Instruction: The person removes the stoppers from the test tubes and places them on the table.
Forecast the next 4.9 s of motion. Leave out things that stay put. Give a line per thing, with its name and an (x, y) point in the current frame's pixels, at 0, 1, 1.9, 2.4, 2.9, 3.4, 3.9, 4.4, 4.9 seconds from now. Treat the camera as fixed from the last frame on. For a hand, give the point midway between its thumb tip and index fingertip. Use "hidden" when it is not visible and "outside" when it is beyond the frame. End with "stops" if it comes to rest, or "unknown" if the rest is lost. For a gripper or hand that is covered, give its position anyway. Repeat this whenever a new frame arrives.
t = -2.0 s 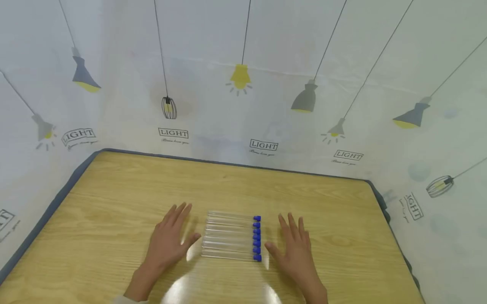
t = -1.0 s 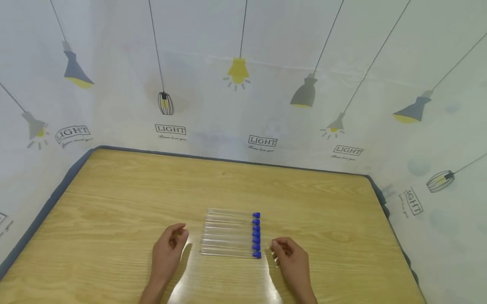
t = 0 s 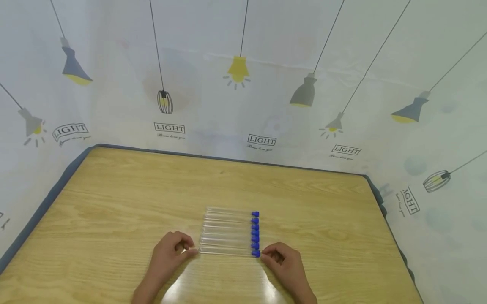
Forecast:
left hand: (199, 245) (203, 248) (204, 243) (205, 242) (209, 238) (214, 239) stops

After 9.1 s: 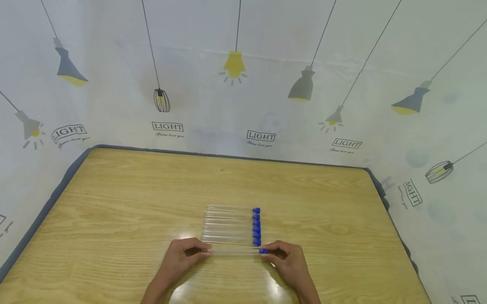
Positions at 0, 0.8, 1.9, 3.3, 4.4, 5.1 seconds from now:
left hand: (212, 248) (213, 246) (207, 246) (209, 247) (203, 233) (204, 236)
right hand: (262, 248) (261, 248) (260, 248) (262, 247) (262, 236) (263, 237)

